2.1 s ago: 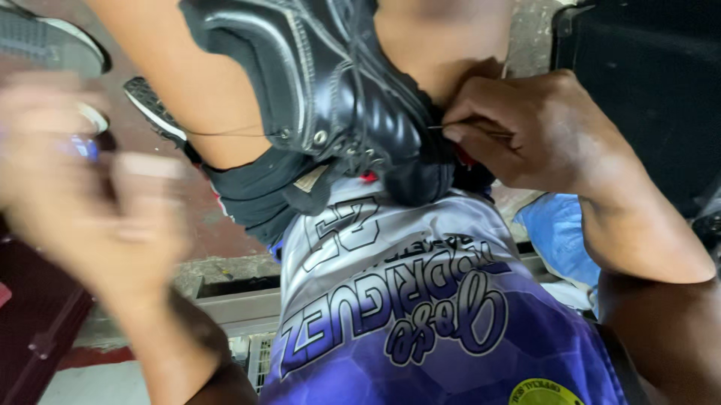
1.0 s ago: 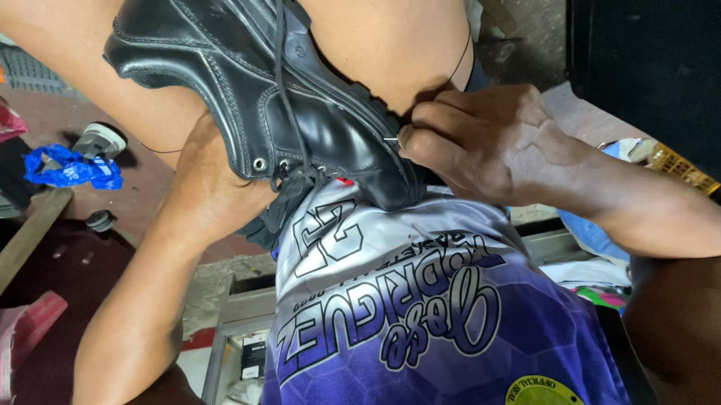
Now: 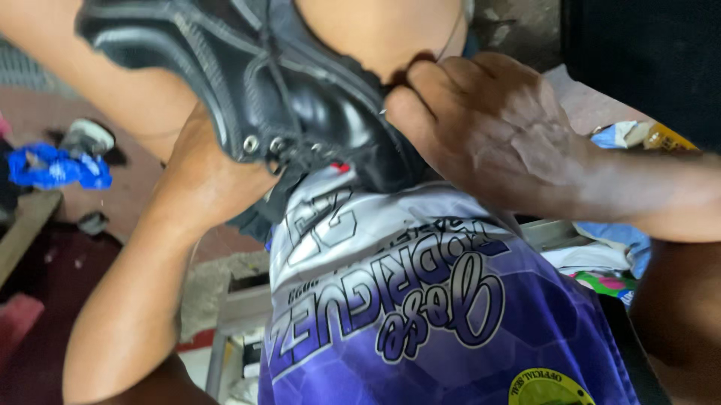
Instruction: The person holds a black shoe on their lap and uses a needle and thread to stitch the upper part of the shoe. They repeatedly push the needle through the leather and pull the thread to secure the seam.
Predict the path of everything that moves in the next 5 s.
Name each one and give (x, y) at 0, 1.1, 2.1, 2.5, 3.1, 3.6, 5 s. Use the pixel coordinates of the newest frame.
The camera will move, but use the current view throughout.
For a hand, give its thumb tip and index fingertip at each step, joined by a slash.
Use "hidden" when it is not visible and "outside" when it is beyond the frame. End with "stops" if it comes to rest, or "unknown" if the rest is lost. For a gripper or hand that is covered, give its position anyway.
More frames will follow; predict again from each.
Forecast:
black leather shoe: (270, 79) (268, 75) (259, 78) (256, 76) (278, 67) (280, 66) (246, 40)
wooden-handled stitching awl: (385, 111) (526, 99) hidden hidden (453, 101) (431, 103) (381, 96)
black sewing thread: (453, 34) (458, 67) (434, 173) (424, 42) (458, 17) stops
left hand: (291, 146)/(291, 129) (447, 143)/(442, 101) (432, 176)/(376, 15) (437, 170)/(371, 9) (258, 148)/(240, 133) (59, 126)/(53, 154) (302, 153)/(289, 120)
right hand: (417, 110)/(414, 98) (473, 128)/(550, 95) (422, 59)/(423, 42) (526, 56)/(513, 17) (419, 155)/(433, 67) (382, 151)/(397, 78) (337, 90)/(379, 105)

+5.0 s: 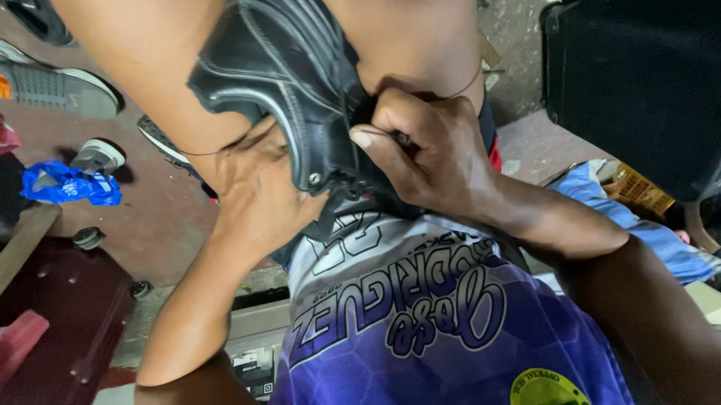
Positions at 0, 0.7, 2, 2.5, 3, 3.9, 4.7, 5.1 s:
black leather shoe: (299, 96) (322, 117) (306, 119) (315, 119) (306, 111) (303, 110) (307, 115) (316, 108)
wooden-handled stitching awl: (397, 137) (458, 40) (395, 154) (431, 146) (446, 143) (399, 144) (401, 142) (422, 127)
black sewing thread: (464, 85) (226, 165) (448, 119) (224, 168) (251, 178) (222, 164) (229, 158) (439, 97)
left hand: (329, 182)/(321, 154) (378, 189)/(348, 160) (337, 181)/(326, 179) (303, 199)/(292, 178) (237, 198)/(212, 176) (318, 166)/(322, 156) (323, 171)/(321, 151) (320, 162)/(325, 155)
right hand: (369, 136)/(401, 149) (489, 83)/(477, 83) (399, 209)/(414, 160) (438, 183)/(441, 141) (564, 88)/(587, 68) (419, 163)/(424, 144) (418, 154)/(417, 146) (426, 148)/(457, 126)

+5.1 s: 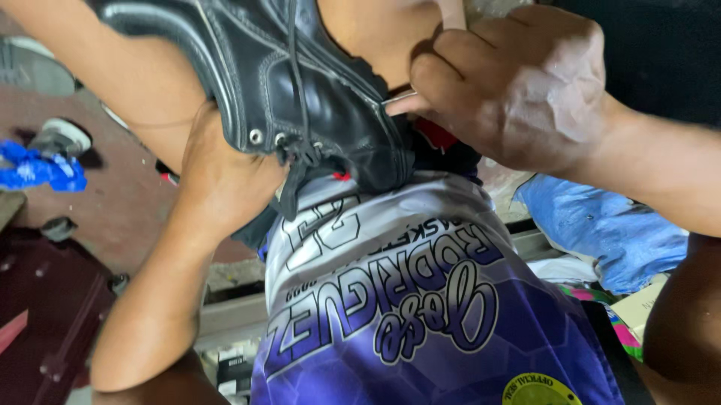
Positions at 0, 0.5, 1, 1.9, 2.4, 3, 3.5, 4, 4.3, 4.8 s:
black leather shoe: (282, 73) (264, 70) (242, 59) (239, 55) (235, 50) (282, 64) (306, 80) (297, 64) (265, 66) (263, 76)
wooden-handled stitching awl: (403, 97) (538, 57) (479, 98) (396, 108) (452, 120) (412, 111) (435, 99) (416, 105) (442, 131) (427, 115)
black sewing thread: (419, 51) (423, 80) (435, 99) (417, 164) (418, 51) (446, 35) (401, 98) (160, 96) (426, 55) (459, 40)
left hand: (285, 134)/(290, 125) (238, 118)/(237, 92) (407, 121)/(414, 100) (415, 174)/(373, 20) (419, 164)/(370, 2) (250, 141)/(225, 160) (236, 167)/(176, 165) (97, 99)/(37, 82) (275, 140)/(240, 71) (242, 137)/(237, 114)
right hand: (404, 113)/(440, 85) (483, 84)/(548, 64) (447, 114)/(518, 94) (392, 84)/(398, 71) (459, 88)/(459, 44) (366, 162)/(386, 80) (358, 147)/(381, 73) (373, 151)/(392, 74) (417, 182)/(410, 35) (414, 131)/(433, 116)

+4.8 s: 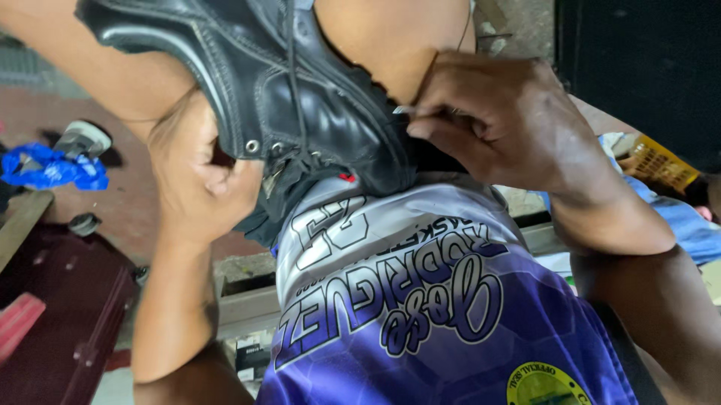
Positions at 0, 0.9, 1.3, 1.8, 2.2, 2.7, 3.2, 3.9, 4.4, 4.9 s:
black leather shoe: (270, 81) (234, 13) (283, 65) (278, 78) (269, 78) (265, 69) (276, 66) (307, 60) (262, 67) (259, 77)
wooden-handled stitching awl: (434, 113) (367, 84) outside (399, 114) (393, 116) (374, 111) (388, 107) (451, 70) (388, 103) (386, 107)
black sewing thread: (462, 39) (469, 27) (449, 56) (446, 48) (446, 48) (446, 48) (478, 17) (146, 165) (456, 11) (450, 25)
left hand: (252, 143)/(246, 122) (239, 147)/(227, 65) (340, 157)/(335, 131) (330, 146)/(326, 125) (327, 147)/(322, 123) (325, 146)/(320, 133) (142, 165)/(147, 183) (170, 178)/(150, 144) (280, 141)/(290, 124) (294, 147)/(292, 119)
right hand: (417, 134)/(436, 118) (315, 78)/(344, 83) (551, 21)/outside (439, 131)/(406, 106) (432, 127)/(401, 108) (415, 126)/(401, 103) (405, 115)/(419, 94) (417, 87)/(426, 72) (399, 123)/(413, 103) (407, 119)/(402, 108)

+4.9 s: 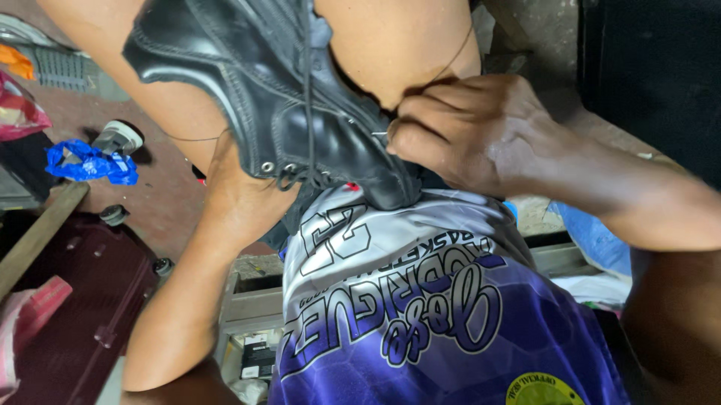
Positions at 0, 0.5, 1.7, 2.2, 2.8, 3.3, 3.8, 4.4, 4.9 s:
black leather shoe: (276, 99) (288, 86) (268, 72) (258, 91) (243, 82) (269, 81) stops
wooden-handled stitching awl: (384, 134) (399, 111) (433, 158) (464, 138) (462, 133) (461, 128) (411, 130) (395, 126) (452, 114)
black sewing thread: (453, 58) (461, 35) (473, 42) (408, 180) (426, 52) (442, 42) (443, 45) (449, 38) (434, 48)
left hand: (304, 162)/(303, 137) (300, 163)/(307, 154) (366, 142)/(364, 133) (408, 176)/(378, 59) (419, 173)/(338, 15) (255, 166)/(243, 140) (46, 128)/(38, 137) (278, 138)/(267, 128) (262, 161)/(262, 134)
right hand: (403, 145)/(398, 136) (398, 138)/(444, 101) (418, 196)/(429, 126) (400, 168)/(407, 141) (520, 100)/(498, 57) (419, 161)/(420, 88) (356, 168)/(365, 97) (373, 194)/(375, 80) (418, 128)/(426, 144)

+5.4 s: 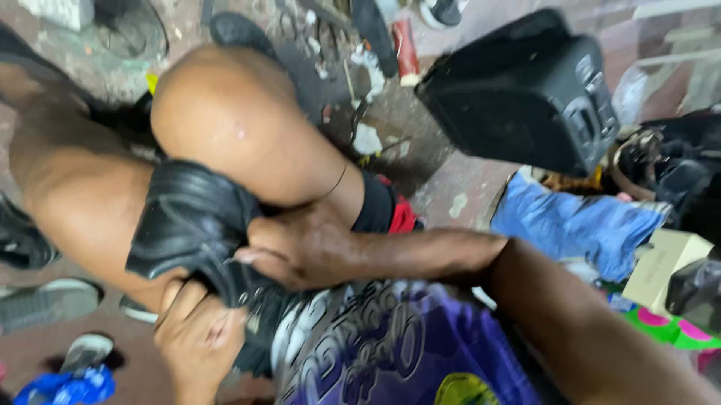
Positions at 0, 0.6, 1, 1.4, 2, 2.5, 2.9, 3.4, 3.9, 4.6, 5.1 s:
black leather shoe: (203, 231) (250, 241) (257, 241) (245, 248) (244, 249) (248, 249) (246, 249) (242, 249) (234, 257) (249, 245) (241, 256)
wooden-handled stitching awl: (347, 234) (341, 241) (336, 246) (321, 248) (312, 252) (316, 241) (314, 238) (313, 241) (313, 249) (318, 228) (385, 182)
black sewing thread: (336, 182) (344, 194) (349, 202) (349, 202) (349, 202) (352, 176) (348, 175) (345, 180) (349, 184) (327, 182) (341, 200)
left hand: (242, 302)/(229, 309) (282, 258)/(243, 253) (296, 274)/(290, 262) (291, 282)/(286, 268) (295, 280)/(286, 268) (189, 331)/(191, 334) (250, 313)/(232, 306) (213, 294)/(223, 278) (265, 289)/(255, 271) (263, 284)/(269, 270) (227, 304)/(204, 293)
right hand: (239, 260)/(268, 251) (385, 184)/(369, 173) (360, 241)/(340, 233) (356, 249)/(327, 242) (336, 250)/(322, 241) (326, 243)/(331, 228) (323, 239)/(328, 228) (322, 249)/(325, 232) (326, 256)/(325, 246) (327, 241)/(343, 211) (361, 207)/(404, 175)

